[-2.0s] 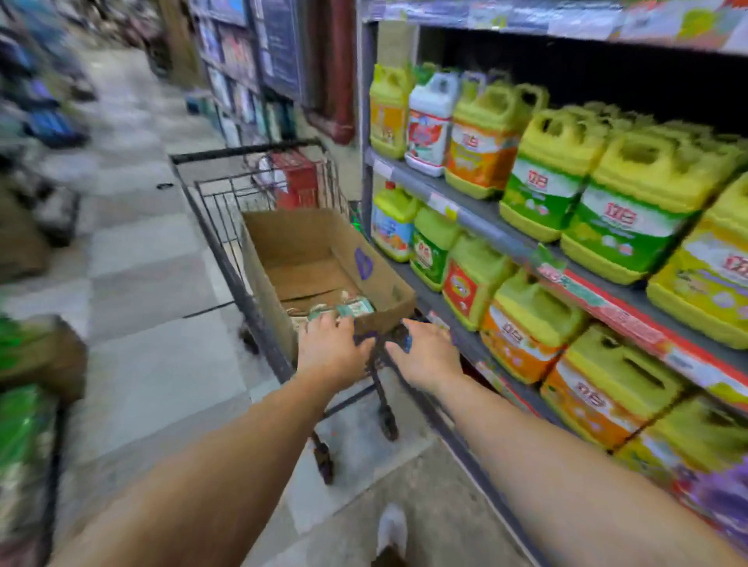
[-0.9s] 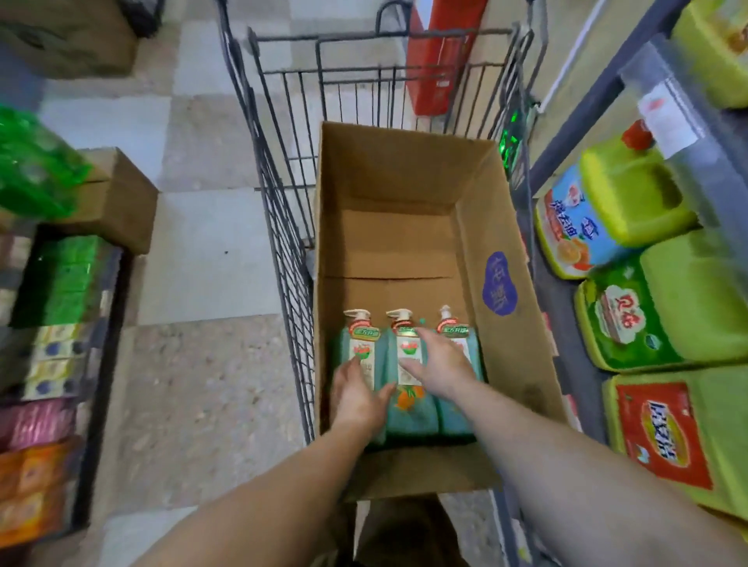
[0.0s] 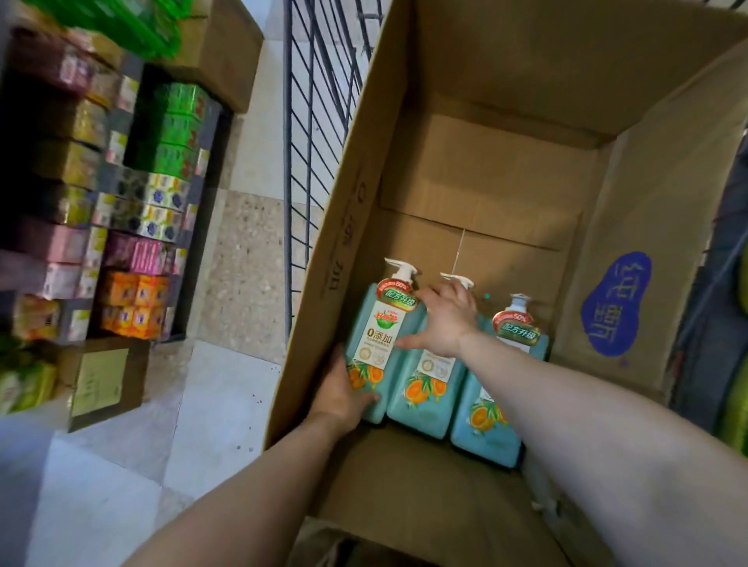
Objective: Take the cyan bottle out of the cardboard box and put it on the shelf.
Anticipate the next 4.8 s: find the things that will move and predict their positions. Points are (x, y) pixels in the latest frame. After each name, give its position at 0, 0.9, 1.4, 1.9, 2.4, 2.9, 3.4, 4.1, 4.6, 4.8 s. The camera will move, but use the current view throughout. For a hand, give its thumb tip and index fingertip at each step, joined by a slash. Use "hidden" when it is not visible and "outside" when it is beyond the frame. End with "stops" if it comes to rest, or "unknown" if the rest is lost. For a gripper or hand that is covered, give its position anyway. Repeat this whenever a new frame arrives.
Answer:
cyan pump bottle: (376, 348) (369, 391) (370, 377) (370, 381) (372, 392) (385, 425) outside hidden hidden hidden
left hand: (379, 393)/(356, 344) (368, 427)/(345, 376) (378, 422)/(360, 376) (376, 437)/(355, 389) (372, 443)/(352, 383) (391, 449)/(377, 371) outside outside unknown
right hand: (393, 341)/(414, 290) (358, 392)/(382, 328) (374, 358)/(399, 315) (387, 368)/(390, 328) (386, 380)/(394, 344) (399, 436)/(439, 370) outside unknown

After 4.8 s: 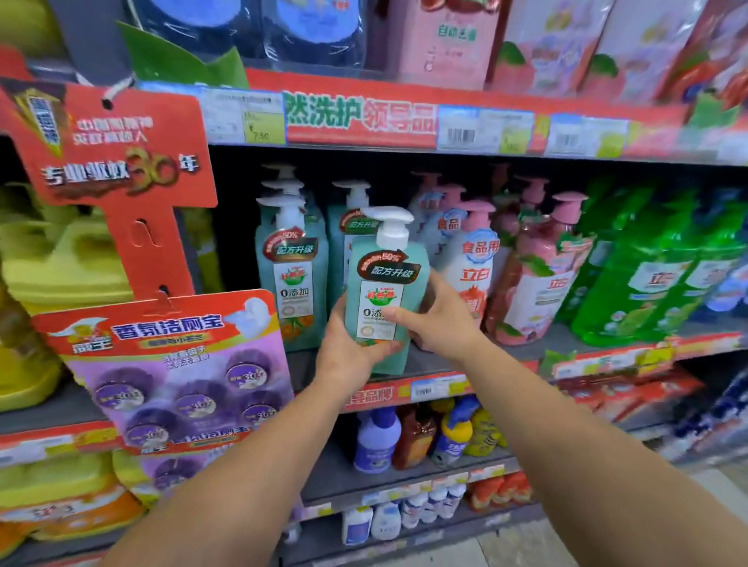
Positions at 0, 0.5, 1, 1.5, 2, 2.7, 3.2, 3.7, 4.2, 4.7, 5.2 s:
cyan pump bottle: (382, 302) (374, 295) (360, 281) (354, 278) (363, 256) stops
left hand: (399, 348)/(364, 300) (379, 355)/(350, 328) (375, 376)/(322, 350) (376, 376)/(322, 351) (333, 420)/(308, 399) unknown
right hand: (382, 313)/(400, 277) (372, 346)/(378, 314) (363, 325)/(373, 308) (358, 323)/(371, 311) (357, 391)/(358, 366) unknown

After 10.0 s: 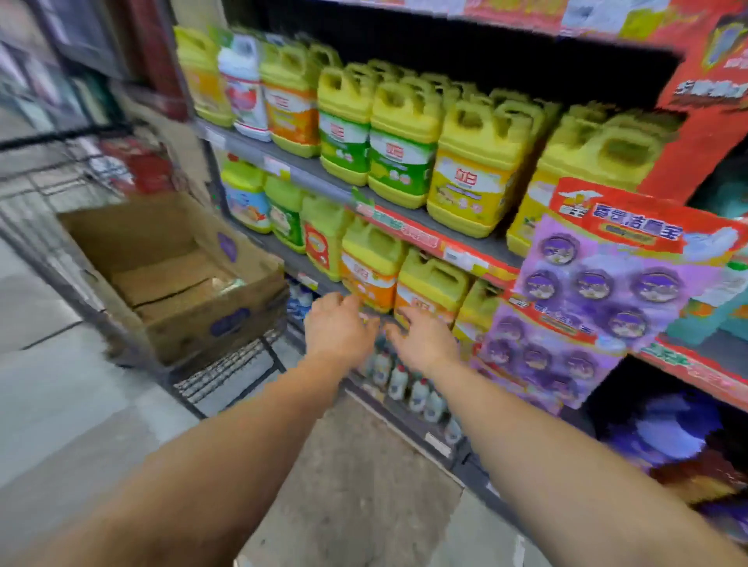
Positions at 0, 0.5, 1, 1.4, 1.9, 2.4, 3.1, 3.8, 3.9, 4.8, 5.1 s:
cyan pump bottle: hidden (232, 291) (232, 291) (234, 286) (226, 302) (209, 288) (264, 218) (647, 376) (703, 363) outside outside
left hand: (377, 313)/(356, 299) (167, 291)/(144, 286) (182, 254)/(163, 256) (205, 275)/(194, 277) (230, 296)/(222, 298) (214, 282)/(207, 277) (275, 217)/(271, 178) (676, 383)/(694, 290) (735, 372)/outside outside outside
right hand: (385, 321)/(395, 312) (181, 286)/(200, 272) (215, 258)/(228, 252) (234, 290)/(256, 287) (208, 311)/(239, 318) (193, 307)/(222, 303) (248, 266)/(295, 246) (569, 411)/(667, 415) (622, 400)/(716, 402) outside outside

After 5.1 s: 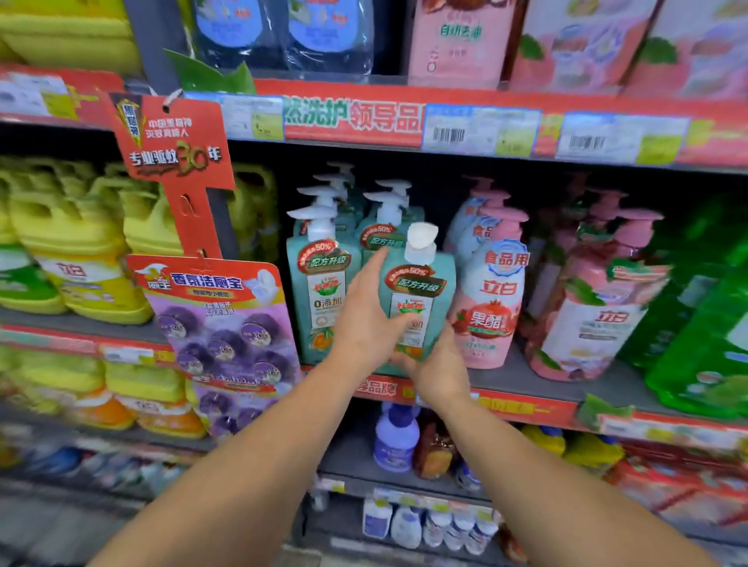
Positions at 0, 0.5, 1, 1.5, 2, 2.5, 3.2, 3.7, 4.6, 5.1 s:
cyan pump bottle: (413, 306) (403, 305) (398, 301) (389, 297) (383, 297) (373, 300) stops
pink pomegranate pump bottle: (490, 295) (490, 295) (490, 295) (490, 295) (490, 295) (490, 295) (482, 298) (476, 307) stops
left hand: (417, 318)/(383, 248) (350, 339)/(314, 314) (349, 362)/(304, 320) (346, 375)/(309, 329) (348, 378)/(310, 328) (422, 368)/(411, 330) (475, 373)/(456, 336) (594, 368)/(568, 325) (746, 389)/outside outside
right hand: (387, 356)/(422, 317) (393, 355)/(418, 316) (390, 352)/(414, 313) (381, 349)/(409, 310) (378, 347)/(408, 307) (440, 352)/(451, 345) (490, 383)/(489, 343) (595, 378)/(596, 341) outside outside

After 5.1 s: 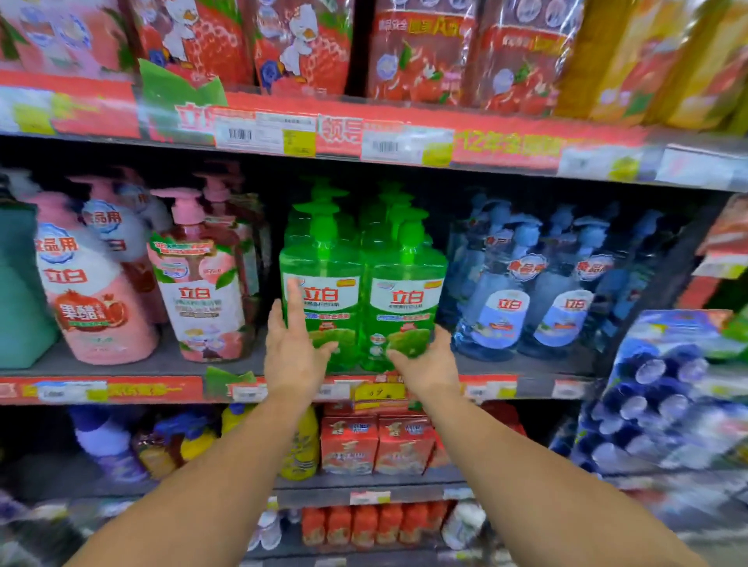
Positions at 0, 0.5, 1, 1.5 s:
left hand: (335, 335)/(286, 277) (370, 327)/(318, 277) (511, 348)/(466, 295) (513, 345)/(473, 316)
right hand: (390, 351)/(424, 328) (452, 367)/(475, 336) (534, 362)/(556, 336) (535, 334)/(589, 320)

